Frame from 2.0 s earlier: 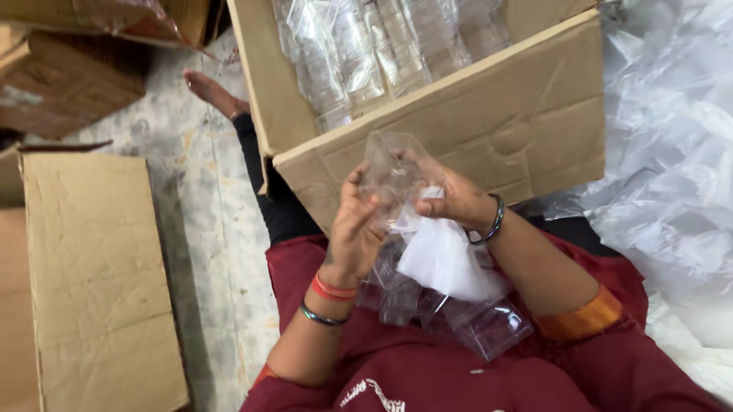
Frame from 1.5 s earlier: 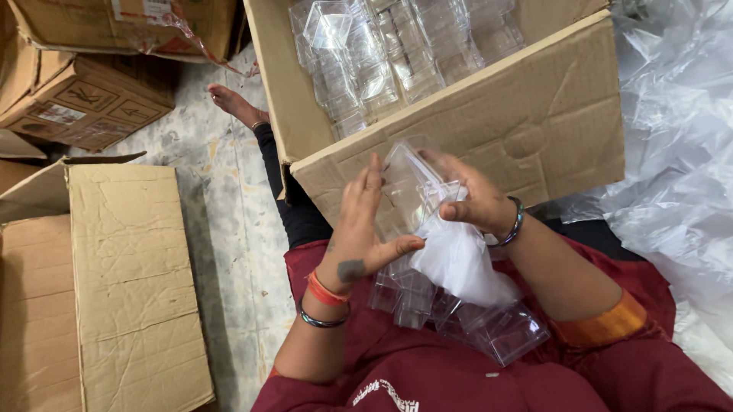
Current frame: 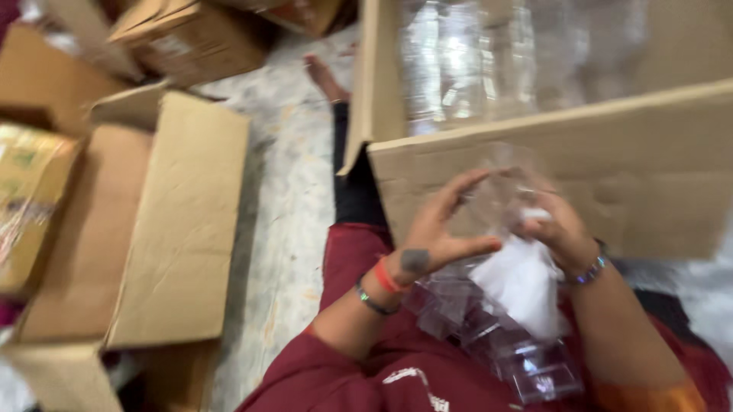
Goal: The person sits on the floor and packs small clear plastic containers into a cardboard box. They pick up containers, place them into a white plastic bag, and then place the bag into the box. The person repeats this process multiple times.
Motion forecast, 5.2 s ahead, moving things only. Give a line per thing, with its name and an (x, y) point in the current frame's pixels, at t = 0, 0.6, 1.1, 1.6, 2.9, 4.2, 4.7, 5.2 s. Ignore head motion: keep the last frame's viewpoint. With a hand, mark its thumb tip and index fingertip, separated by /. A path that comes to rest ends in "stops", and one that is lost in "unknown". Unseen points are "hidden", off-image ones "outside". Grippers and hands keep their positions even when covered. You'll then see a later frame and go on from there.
clear plastic container: (504, 197) (509, 183) (478, 266) stops
white cloth: (521, 282) (522, 259) (576, 286) (541, 297) (552, 301) (445, 277) (450, 251) (504, 285)
left hand: (497, 250)/(484, 172) (494, 214)/(466, 149) (532, 331)/(546, 285) (470, 49)/(467, 50) (467, 88)/(446, 103) unknown
right hand: (534, 224)/(506, 172) (523, 213)/(522, 196) (545, 223)/(519, 216) (485, 260)/(470, 255) (491, 262)/(472, 255) (424, 229)/(412, 222) (437, 221)/(428, 213) (451, 239)/(439, 198)

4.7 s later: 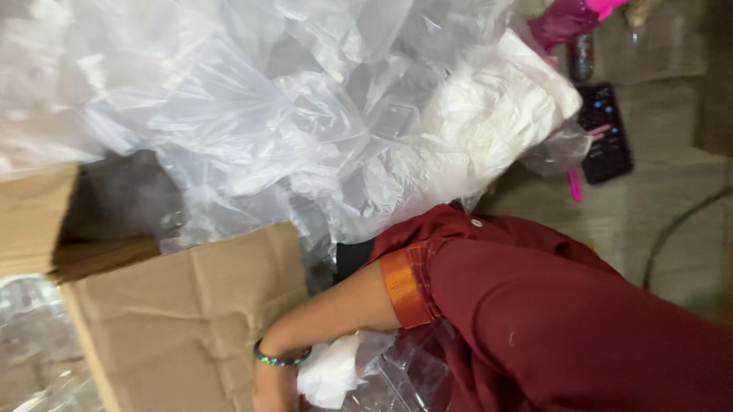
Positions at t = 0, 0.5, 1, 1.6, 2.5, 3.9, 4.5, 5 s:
white cloth: (332, 371) (355, 355) (505, 394) (549, 380) outside outside outside outside
right hand: (299, 407)/(292, 410) outside outside/(417, 387) (510, 409)/(442, 374) outside outside/(452, 405) outside outside

